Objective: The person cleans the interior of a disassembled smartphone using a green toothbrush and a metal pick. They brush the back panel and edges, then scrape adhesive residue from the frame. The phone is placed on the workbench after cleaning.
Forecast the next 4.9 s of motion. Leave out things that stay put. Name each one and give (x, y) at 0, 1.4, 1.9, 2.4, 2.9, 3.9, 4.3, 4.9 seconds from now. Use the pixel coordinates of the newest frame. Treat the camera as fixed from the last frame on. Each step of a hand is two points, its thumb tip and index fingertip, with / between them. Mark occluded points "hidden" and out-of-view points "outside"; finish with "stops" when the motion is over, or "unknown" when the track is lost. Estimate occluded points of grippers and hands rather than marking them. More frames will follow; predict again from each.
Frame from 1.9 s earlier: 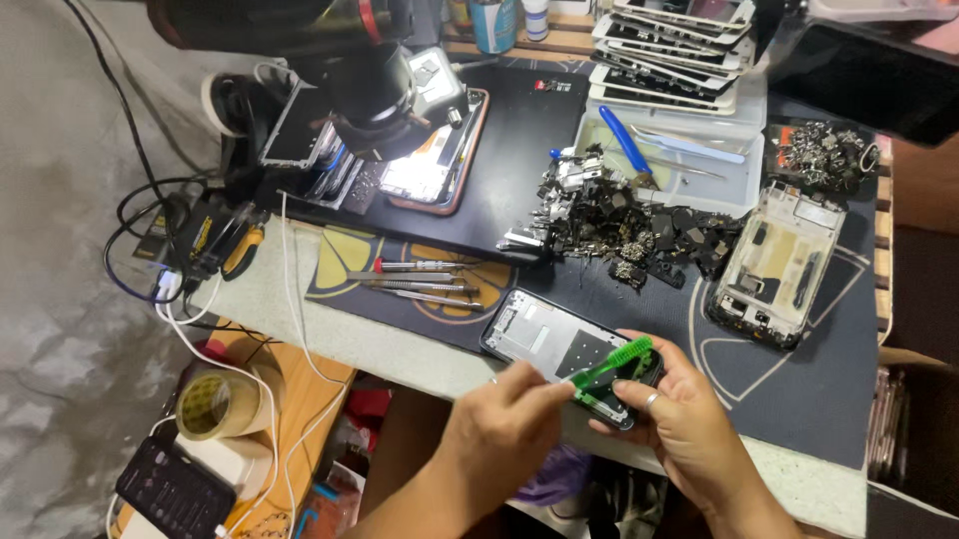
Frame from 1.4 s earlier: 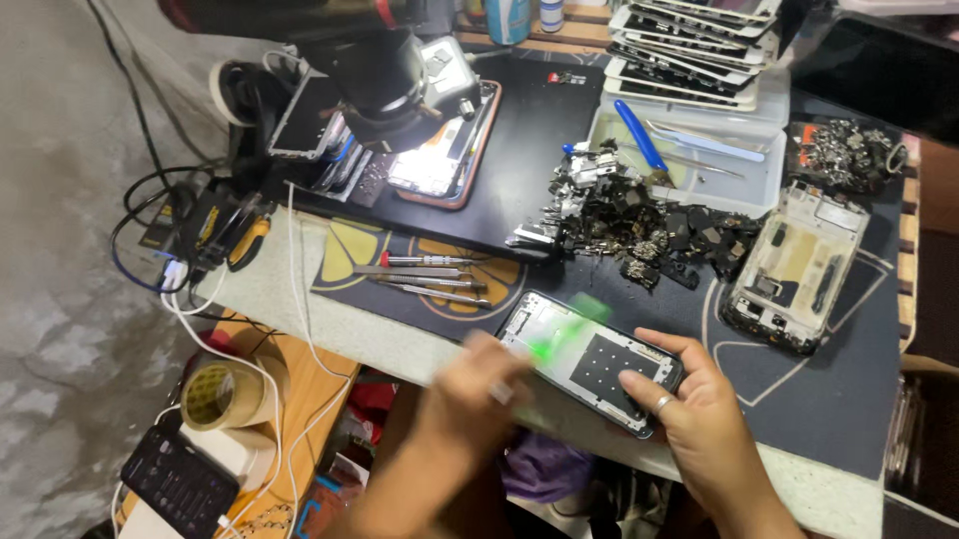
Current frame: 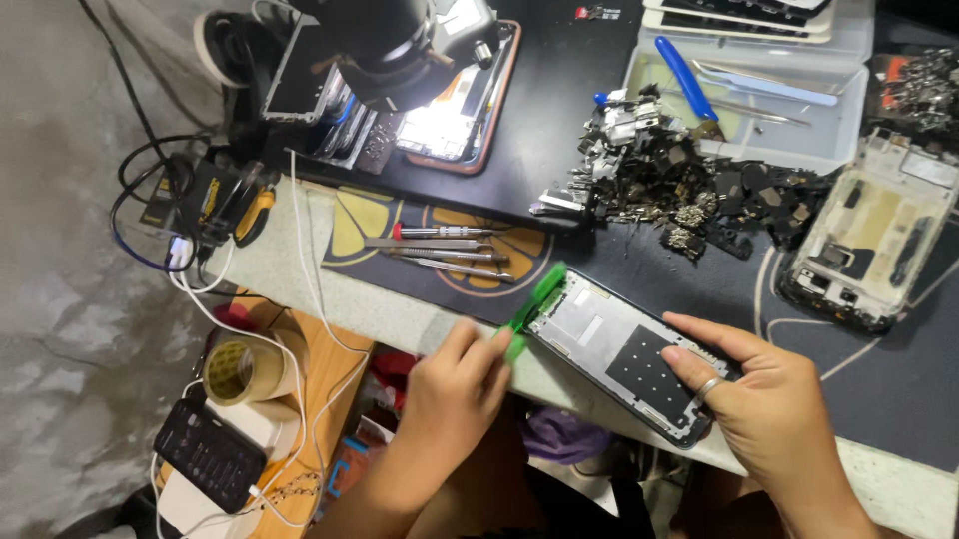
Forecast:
disassembled smartphone frame with black dotted patch: (625, 355) (642, 325) (643, 325) (641, 333) (631, 347) (621, 365) stops
green toothbrush: (520, 325) (513, 350) (495, 340) (510, 166) (538, 157) stops
thin metal pick: (456, 268) (456, 268) (456, 268) (453, 268) (450, 268) (445, 329) (424, 370) (487, 441)
left hand: (503, 361)/(506, 337) (490, 411)/(504, 384) (475, 392)/(479, 371) (488, 210)/(497, 194) (426, 282)/(443, 260) (460, 321)/(482, 301) (505, 383)/(500, 355) (524, 409)/(532, 387)
right hand: (672, 360)/(667, 324) (681, 334)/(686, 302) (678, 333)/(681, 302) (681, 340)/(690, 317) (670, 350)/(682, 371) (589, 390)/(579, 392) (585, 389)/(615, 342) (587, 397)/(620, 338)

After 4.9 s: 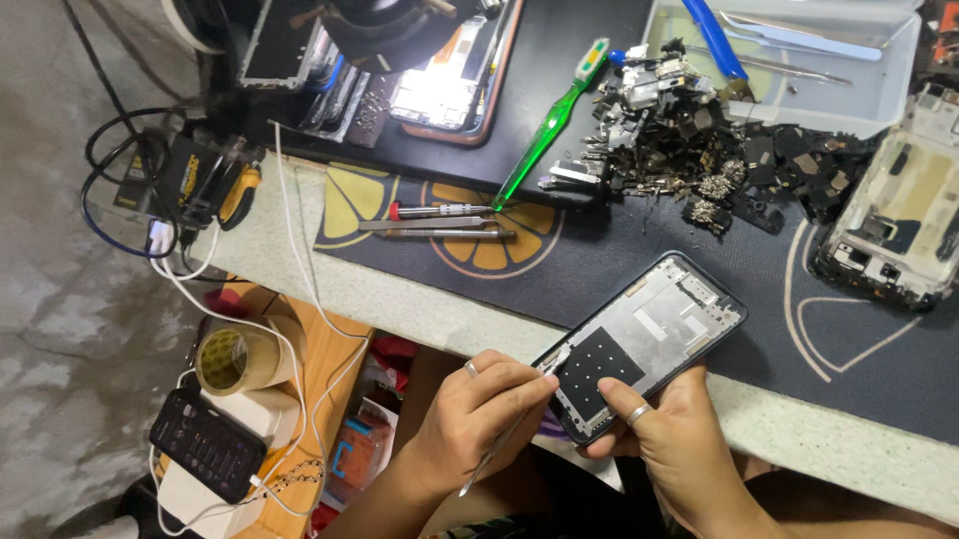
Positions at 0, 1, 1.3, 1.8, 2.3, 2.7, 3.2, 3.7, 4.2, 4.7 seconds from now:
thin metal pick: (503, 434) (521, 417) (522, 419) (530, 426) (532, 428) (518, 438) (551, 402) (528, 418) (504, 434) (478, 438)
left hand: (542, 399)/(553, 377) (556, 376)/(560, 359) (555, 380)/(560, 363) (563, 381)/(570, 358) (564, 385)/(573, 358) (554, 397)/(562, 369) (587, 359)/(588, 344) (569, 374)/(569, 357) (553, 383)/(549, 367) (516, 395)/(511, 383)
right hand: (608, 383)/(642, 320) (608, 383)/(636, 332) stops

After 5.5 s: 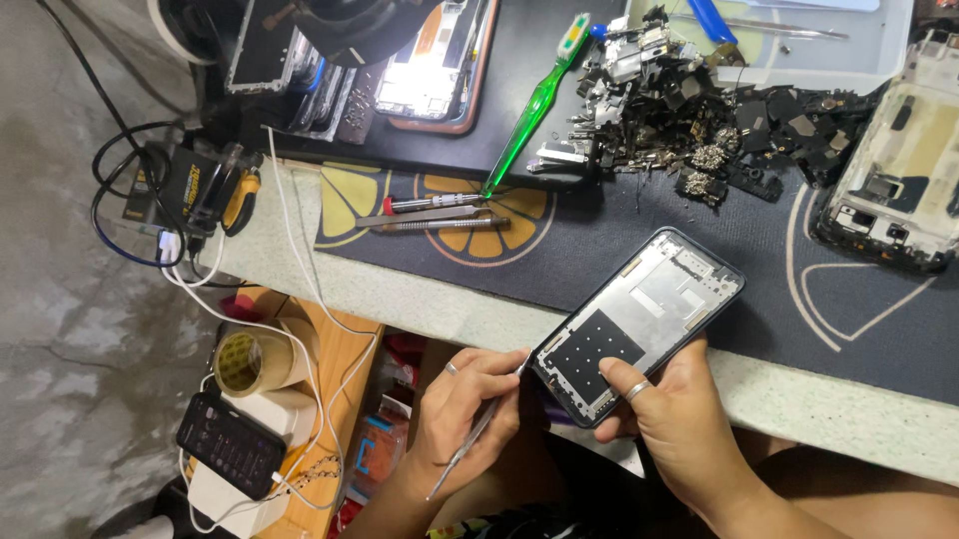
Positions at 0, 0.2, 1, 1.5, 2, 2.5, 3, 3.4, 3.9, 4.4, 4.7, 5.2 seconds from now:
thin metal pick: (477, 430) (484, 432) (486, 428) (492, 431) (496, 427) (511, 407) (517, 397) (495, 415) (533, 377) (573, 334) (597, 309) (611, 290)
left hand: (517, 389)/(509, 377) (523, 389)/(517, 375) (523, 406)/(517, 380) (525, 401)/(520, 378) (536, 388)/(533, 365) (544, 369)/(545, 348) (549, 362)/(549, 343) (534, 386)/(533, 363) (568, 344)/(568, 326) (607, 296)/(615, 280) (630, 279)/(635, 263) (643, 263)/(649, 249)
right hand: (608, 362)/(639, 311) (607, 360)/(636, 314) (610, 360)/(637, 314) (608, 360)/(636, 314) (608, 361)/(640, 315) (605, 363)/(639, 314) (607, 362)/(644, 312) (607, 362)/(644, 314) (601, 361)/(647, 304) (602, 363)/(645, 300) stops

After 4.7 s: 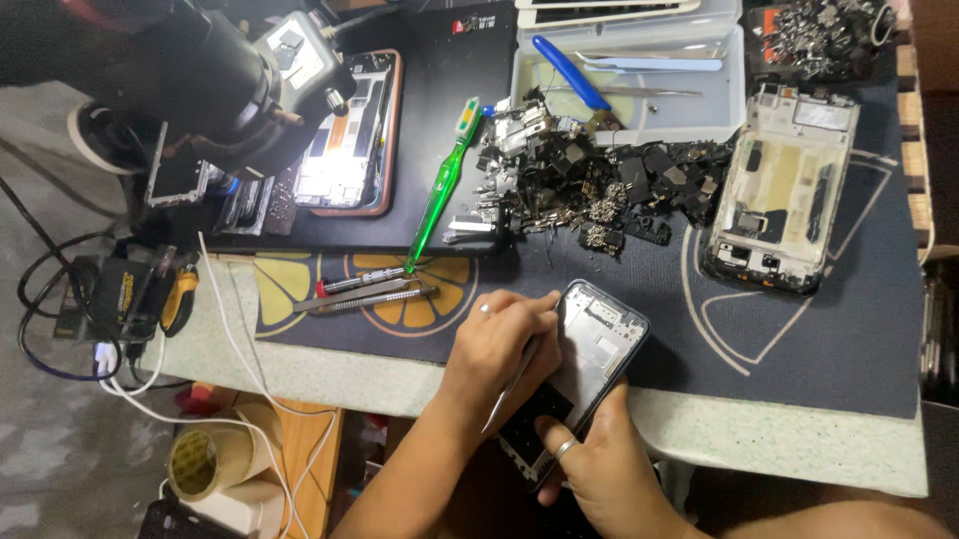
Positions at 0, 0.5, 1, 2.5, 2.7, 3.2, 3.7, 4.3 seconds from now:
disassembled smartphone frame with black dotted patch: (574, 380) (571, 383) (574, 380) (573, 382) (576, 381) (578, 376) (574, 375) (594, 370)
thin metal pick: (518, 368) (529, 347) (483, 390) (524, 374) (531, 353) (508, 387) (440, 497) (426, 385)
left hand: (548, 333)/(544, 321) (557, 317)/(555, 306) (525, 357)/(522, 341) (560, 320)/(554, 311) (561, 322)/(553, 317) (540, 337)/(533, 332) (478, 447)/(464, 436) (481, 349)/(473, 327)
right hand: (538, 419)/(580, 339) (539, 422)/(581, 342) (543, 419)/(570, 347) (540, 421)/(577, 340) (545, 424)/(574, 345) (543, 415)/(571, 348) (548, 414)/(573, 358) (610, 384)/(626, 330)

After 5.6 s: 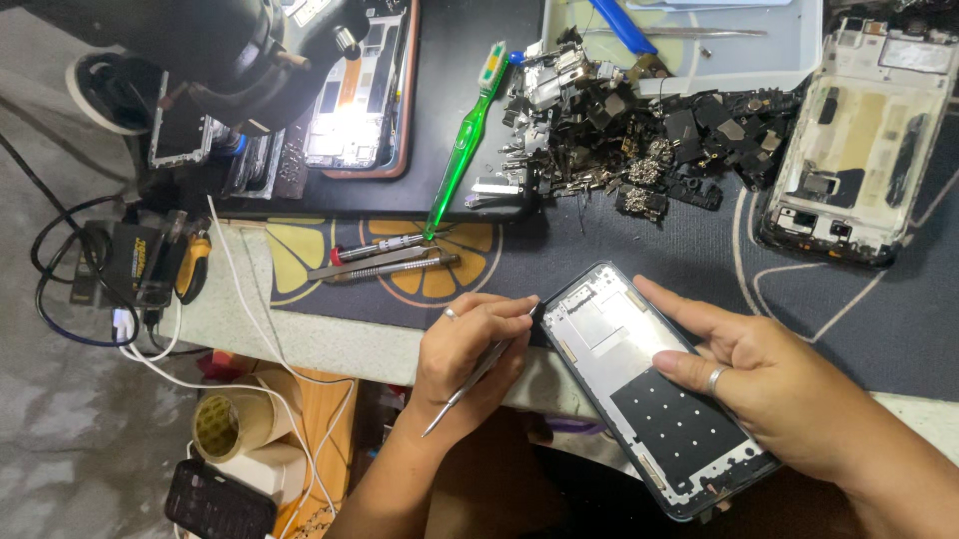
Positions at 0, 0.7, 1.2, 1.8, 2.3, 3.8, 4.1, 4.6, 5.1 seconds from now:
disassembled smartphone frame with black dotted patch: (656, 389) (661, 389) (663, 388) (662, 391) (655, 389) (659, 390) (667, 387) (651, 336) (649, 329)
thin metal pick: (478, 371) (487, 374) (522, 350) (510, 352) (519, 336) (525, 342) (523, 324) (495, 399) (480, 441)
left hand: (525, 335)/(520, 324) (530, 340)/(528, 328) (563, 314)/(563, 303) (563, 309)/(561, 299) (563, 307)/(560, 294) (571, 306)/(569, 296) (573, 304)/(570, 291) (522, 350)/(516, 341) (516, 389)/(508, 380)
right hand: (666, 362)/(639, 303) (665, 358)/(636, 297) (666, 358)/(638, 299) (661, 357)/(625, 297) (664, 365)/(630, 305) (666, 362)/(633, 305) (670, 360)/(638, 304) (726, 329)/(707, 237) (649, 341)/(643, 316)

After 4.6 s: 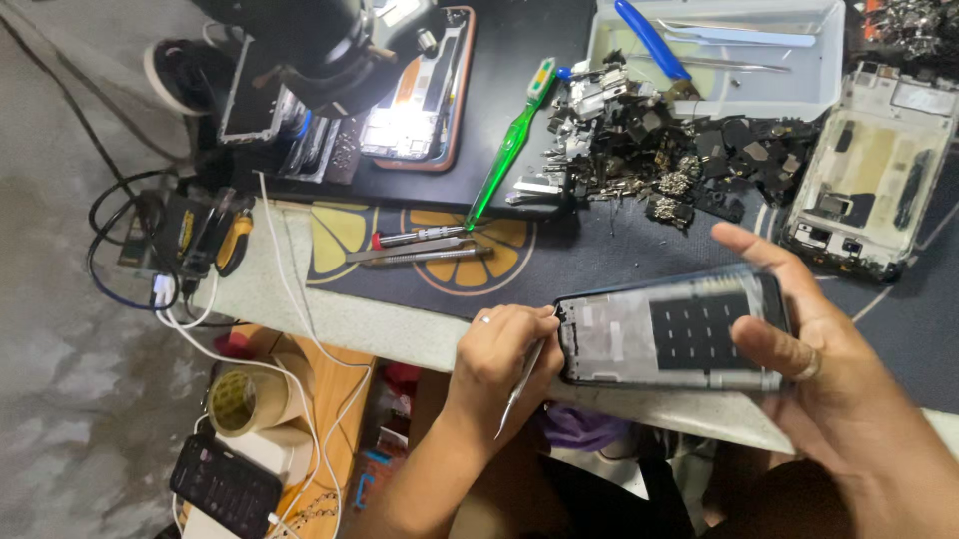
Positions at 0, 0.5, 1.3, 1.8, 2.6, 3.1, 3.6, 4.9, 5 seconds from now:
disassembled smartphone frame with black dotted patch: (671, 331) (670, 324) (637, 360) (626, 368) stops
thin metal pick: (523, 377) (508, 414) (510, 399) (586, 324) (591, 317) (554, 369) (448, 455) (461, 455) (463, 455)
left hand: (551, 336)/(548, 324) (543, 370)/(539, 358) (555, 367)/(551, 353) (633, 306)/(635, 290) (638, 297)/(638, 283) (597, 343)/(601, 325) (498, 426)/(493, 411) (508, 428)/(508, 414) (509, 430)/(508, 413)
right hand: (744, 323)/(727, 245) (669, 335)/(664, 313) (632, 355)/(617, 358) (630, 365)/(618, 340) (631, 363)/(621, 339) (628, 361)/(619, 358) (636, 360)/(626, 362) stops

